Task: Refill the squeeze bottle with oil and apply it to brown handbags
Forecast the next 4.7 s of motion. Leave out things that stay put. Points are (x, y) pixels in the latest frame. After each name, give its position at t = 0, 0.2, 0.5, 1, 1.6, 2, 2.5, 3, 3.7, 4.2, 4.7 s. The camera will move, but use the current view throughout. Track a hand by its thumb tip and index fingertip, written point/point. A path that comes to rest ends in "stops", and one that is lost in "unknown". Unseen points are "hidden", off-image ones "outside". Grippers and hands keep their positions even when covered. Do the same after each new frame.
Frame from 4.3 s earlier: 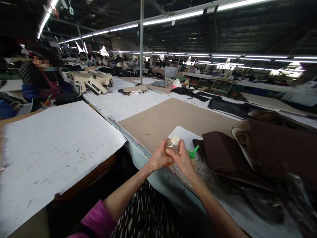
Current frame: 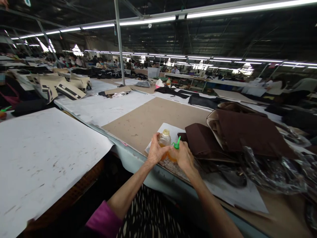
translucent squeeze bottle: (174, 153) (174, 155) (177, 166) (166, 178) (167, 173) (167, 179) (168, 191) (163, 217) (163, 189) (161, 178) (155, 199)
green nozzle cap: (177, 144) (178, 146) (188, 155) (175, 166) (175, 160) (176, 164) (179, 168) (177, 178) (174, 164) (175, 158) (172, 164)
left hand: (172, 148)/(161, 135) (171, 147)/(160, 134) (168, 158)/(156, 139) (179, 188)/(171, 169) (172, 178)/(165, 166) (177, 185)/(171, 173) (184, 197)/(178, 180) (159, 182)/(190, 216) (179, 206)/(177, 178) (176, 195)/(169, 165) (153, 190)/(176, 193)
right hand: (175, 148)/(177, 146) (175, 150)/(176, 148) (184, 160)/(181, 155) (176, 166)/(172, 162) (171, 153)/(172, 165) (173, 157)/(176, 170) (173, 161)/(180, 173) (169, 169)/(176, 184) (166, 158)/(174, 169) (168, 153)/(176, 164) (163, 157)/(171, 168)

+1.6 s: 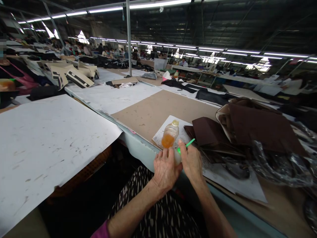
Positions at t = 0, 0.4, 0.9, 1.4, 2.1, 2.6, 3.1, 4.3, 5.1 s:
translucent squeeze bottle: (176, 157) (177, 161) (180, 170) (177, 188) (177, 167) (174, 159) (170, 174) (162, 162) (148, 159)
green nozzle cap: (184, 147) (186, 150) (190, 152) (188, 160) (186, 149) (185, 145) (183, 150) (247, 116) (189, 159)
left hand: (179, 163)/(173, 153) (185, 168)/(179, 158) (194, 177)/(187, 163) (171, 163)/(197, 194) (189, 183)/(186, 162) (185, 175)/(179, 151) (166, 168)/(186, 174) (171, 176)/(170, 157) (156, 170)/(154, 155)
right hand: (181, 140)/(180, 152) (183, 144)/(184, 155) (184, 146)/(189, 158) (181, 152)/(186, 165) (179, 143)/(185, 153) (180, 139)/(186, 150) (175, 142)/(182, 153) (235, 100)/(221, 118) (193, 157)/(193, 154)

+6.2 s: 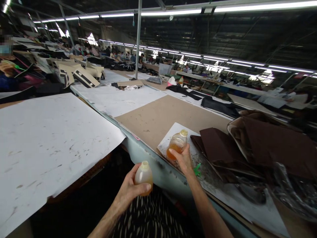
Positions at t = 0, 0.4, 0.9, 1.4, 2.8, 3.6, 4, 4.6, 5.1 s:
clear plastic oil bottle: (177, 145) (166, 146) (128, 153) (117, 147) (120, 143) (122, 142) (125, 141) stops
translucent squeeze bottle: (144, 177) (125, 174) (102, 181) (99, 179) (110, 173) (111, 172) (112, 172) (113, 174) (112, 174)
left hand: (150, 187)/(148, 168) (133, 189)/(130, 165) (111, 197)/(107, 169) (110, 192)/(102, 169) (119, 185)/(111, 162) (121, 185)/(113, 162) stops
right hand: (172, 149)/(180, 142) (163, 150)/(172, 140) (143, 145)/(137, 135) (137, 136)/(126, 129) (143, 132)/(130, 126) (144, 130)/(131, 125) (145, 130)/(134, 124) (148, 130)/(134, 125) (145, 129)/(132, 123)

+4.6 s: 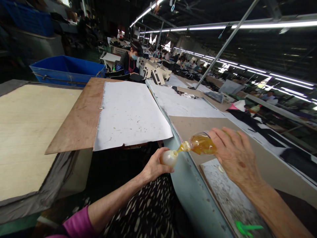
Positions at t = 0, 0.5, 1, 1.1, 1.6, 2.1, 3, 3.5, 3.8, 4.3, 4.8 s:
clear plastic oil bottle: (207, 143) (209, 142) (212, 141) (212, 141) (213, 141) (215, 141) (217, 140) stops
right hand: (220, 145)/(210, 134) (220, 143)/(211, 132) (222, 140)/(213, 130) (222, 141)/(213, 130) (223, 140)/(214, 131) (224, 140)/(214, 131) (225, 139)/(215, 130) (227, 139)/(215, 130) (227, 138)/(216, 130) (227, 138)/(216, 129) (229, 138)/(216, 129)

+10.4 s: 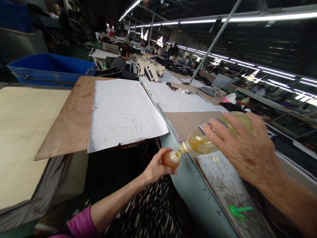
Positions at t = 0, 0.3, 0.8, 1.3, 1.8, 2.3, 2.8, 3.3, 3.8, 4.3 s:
clear plastic oil bottle: (212, 136) (213, 136) (214, 137) (215, 139) (216, 140) (214, 145) (210, 151) (209, 155) (209, 159) (207, 161)
right hand: (220, 132)/(207, 127) (219, 132)/(207, 127) (220, 134)/(208, 129) (222, 137)/(209, 130) (223, 138)/(211, 132) (224, 145)/(213, 135) (222, 153)/(217, 141) (220, 159)/(216, 145) (216, 164)/(216, 150) (212, 165)/(215, 151)

